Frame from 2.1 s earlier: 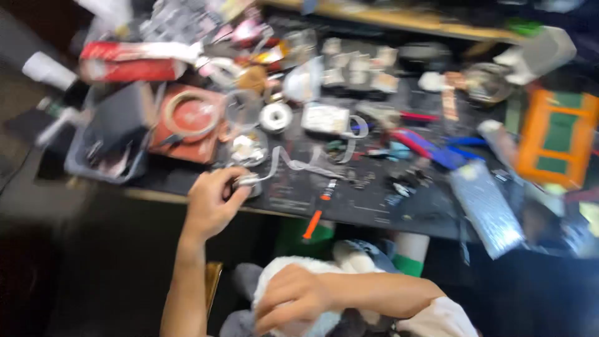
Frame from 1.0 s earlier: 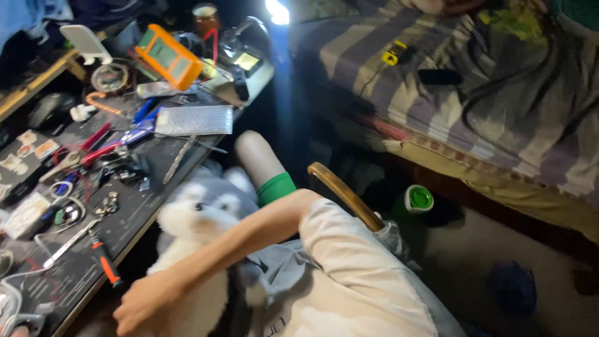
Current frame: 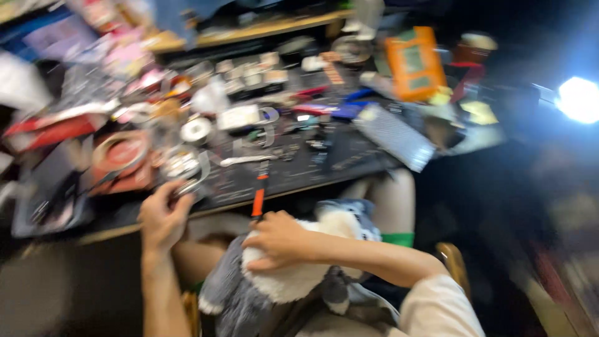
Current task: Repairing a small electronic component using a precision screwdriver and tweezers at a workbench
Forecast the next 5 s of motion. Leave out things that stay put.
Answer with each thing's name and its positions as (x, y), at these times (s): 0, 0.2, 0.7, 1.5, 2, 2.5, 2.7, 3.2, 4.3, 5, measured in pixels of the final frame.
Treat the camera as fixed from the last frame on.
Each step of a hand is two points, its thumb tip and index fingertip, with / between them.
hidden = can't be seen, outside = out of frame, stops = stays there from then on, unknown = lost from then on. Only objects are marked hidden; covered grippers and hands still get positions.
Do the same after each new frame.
silver smartwatch body: (180, 194) (178, 194) (169, 195) (176, 195) (181, 195) (192, 195) stops
white charging cable: (206, 164) (206, 157) (188, 152) (198, 152) (196, 152) (187, 136) (188, 138) (187, 136) (185, 133) (191, 132)
gray and white plush husky: (285, 271) (282, 268) (274, 266) (265, 253) (260, 252) stops
left hand: (190, 197)/(186, 185) (189, 194)/(187, 185) (178, 193)/(177, 187) (184, 195)/(178, 188) (189, 196)/(184, 189) (199, 195)/(193, 187) stops
right hand: (249, 272)/(245, 249) (254, 279)/(232, 248) (250, 272)/(238, 250) (274, 247)/(266, 219) (196, 188)/(189, 184) (190, 180)/(189, 181) (191, 178)/(192, 180) (190, 175)/(194, 177) (188, 173)/(191, 178) (193, 178)/(190, 177)

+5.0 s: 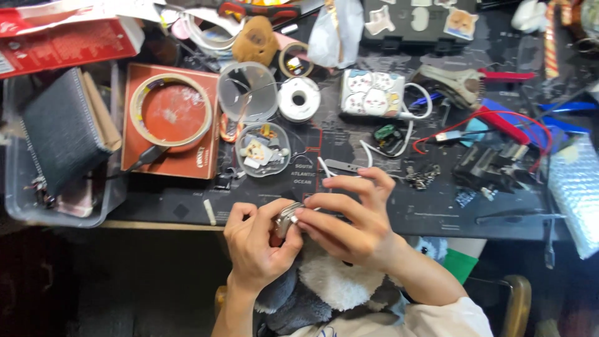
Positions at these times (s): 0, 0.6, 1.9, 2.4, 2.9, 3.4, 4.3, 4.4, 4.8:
silver smartwatch body: (288, 218) (277, 220) (296, 227) (296, 231) (295, 235) (294, 232) (294, 226) (295, 226) (302, 222)
left hand: (294, 223)/(293, 205) (281, 228)/(278, 207) (292, 251)/(292, 205) (286, 253)/(300, 215) (282, 251)/(302, 217) (287, 244)/(303, 211) (275, 236)/(296, 203) (281, 239)/(296, 203) (288, 228)/(301, 207)
right hand: (305, 222)/(298, 214) (309, 208)/(307, 204) (297, 236)/(306, 222) (299, 239)/(309, 222) (293, 249)/(310, 224) (290, 240)/(307, 224) (299, 234)/(312, 212) (299, 232)/(312, 212) (302, 230)/(310, 217)

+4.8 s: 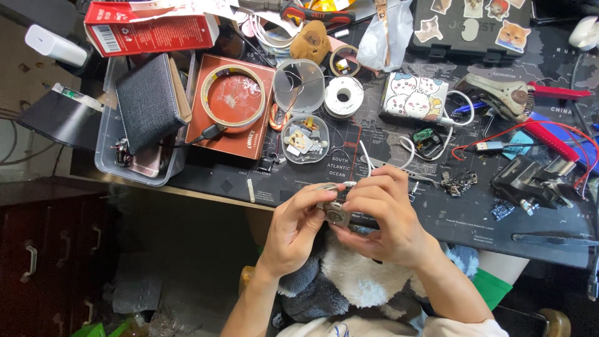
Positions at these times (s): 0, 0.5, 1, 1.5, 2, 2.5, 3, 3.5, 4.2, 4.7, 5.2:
silver smartwatch body: (335, 208) (335, 205) (338, 210) (333, 212) (335, 217) (335, 210) (335, 212) (336, 212) (337, 207) (343, 210) (350, 211)
orange and black precision screwdriver: hidden hidden hidden hidden hidden hidden hidden hidden (389, 232) (433, 264) (423, 246)
left hand: (322, 211)/(336, 194) (334, 235)/(346, 197) (333, 233)/(345, 201) (320, 227)/(342, 194) (303, 222)/(341, 209) (303, 212)/(342, 205) (307, 215)/(345, 210) (309, 214)/(348, 209) (308, 209)/(349, 203) (316, 215)/(355, 206) (327, 216)/(365, 209)
right hand: (334, 218)/(344, 204) (333, 237)/(333, 213) (332, 236)/(336, 209) (328, 234)/(332, 206) (340, 256)/(354, 200) (342, 243)/(354, 193) (342, 232)/(351, 199) (351, 231)/(352, 212) (422, 230)/(397, 212) (430, 246)/(435, 236) (385, 247)/(402, 234)

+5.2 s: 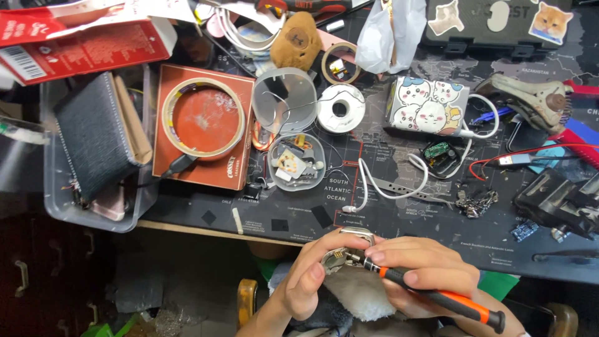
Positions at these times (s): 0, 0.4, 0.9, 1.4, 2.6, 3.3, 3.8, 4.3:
silver smartwatch body: (348, 253) (346, 250) (345, 250) (345, 249) (344, 246) (344, 248) (343, 245) (334, 247)
orange and black precision screwdriver: (435, 294) (425, 293) (420, 296) (425, 283) (420, 267) (419, 289) (484, 298) (368, 281)
left hand: (322, 266)/(366, 245) (321, 262)/(364, 241) (318, 258)/(362, 242) (319, 257)/(359, 246) (320, 255)/(356, 248) (321, 253)/(356, 249) (317, 251)/(355, 247) (316, 251)/(357, 228)
right hand: (391, 291)/(410, 278) (373, 286)/(403, 279) (366, 286)/(397, 279) (398, 282)/(397, 272) (386, 269)/(394, 263) (397, 291)/(392, 280) (446, 296)/(450, 286) (345, 255)/(346, 249)

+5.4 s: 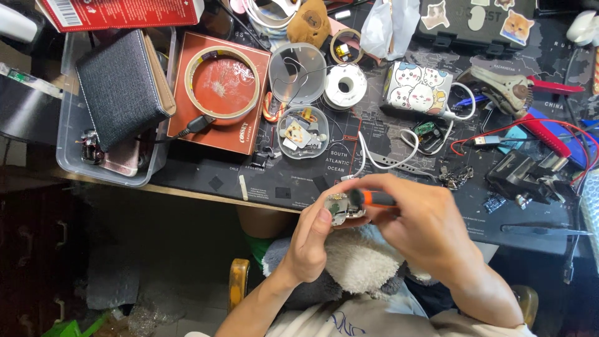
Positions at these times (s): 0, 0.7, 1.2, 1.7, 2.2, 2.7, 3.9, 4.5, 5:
silver smartwatch body: (343, 208) (340, 206) (342, 207) (346, 206) (331, 202) (331, 200) (336, 212) (355, 234) (370, 238)
orange and black precision screwdriver: (374, 198) (366, 215) (375, 212) (439, 205) (425, 208) (436, 207) (435, 175) (445, 181) (445, 181)
left hand: (329, 210)/(355, 182) (328, 209)/(354, 179) (327, 209)/(354, 180) (326, 212)/(356, 185) (316, 211)/(340, 182) (316, 209)/(339, 180) (306, 226)/(341, 202) (317, 238)/(359, 218) (362, 255)/(374, 216)
right hand: (377, 207)/(356, 183) (375, 208)/(356, 198) (367, 200)/(357, 195) (408, 186)/(408, 186) (408, 190)/(406, 186) (416, 191)/(411, 180) (449, 187)/(439, 179) (380, 245)/(360, 203) (377, 254)/(366, 220)

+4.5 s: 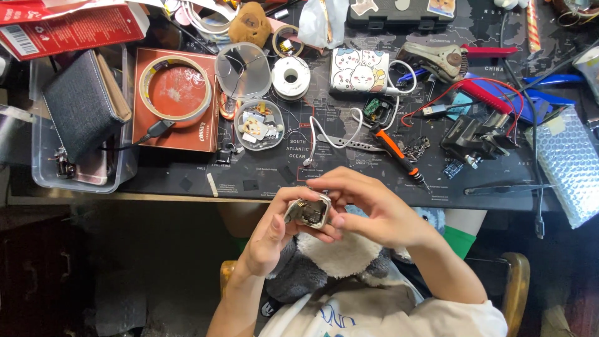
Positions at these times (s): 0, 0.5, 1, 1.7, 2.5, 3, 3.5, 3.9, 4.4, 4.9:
silver smartwatch body: (310, 212) (323, 213) (327, 213) (325, 218) (323, 215) (322, 212) (305, 211) (288, 194) stops
white charging cable: (337, 146) (337, 146) (337, 146) (337, 146) (337, 146) (337, 146) (337, 146) (335, 140) (339, 158) (341, 158)
left hand: (271, 218)/(316, 198) (314, 228)/(327, 193) (324, 231)/(336, 197) (323, 227)/(317, 180) (322, 222)/(325, 203) (317, 219)/(317, 208) (313, 221)/(310, 210) (292, 199)/(293, 191) (291, 193)/(290, 187) (291, 194)/(287, 189)
right hand: (333, 219)/(313, 183) (330, 227)/(320, 198) (335, 233)/(330, 199) (330, 240)/(328, 204) (337, 218)/(330, 201) (331, 219)/(329, 212) (322, 211)/(312, 197) (319, 164)/(307, 158) (298, 189)/(296, 182) (304, 196)/(303, 191)

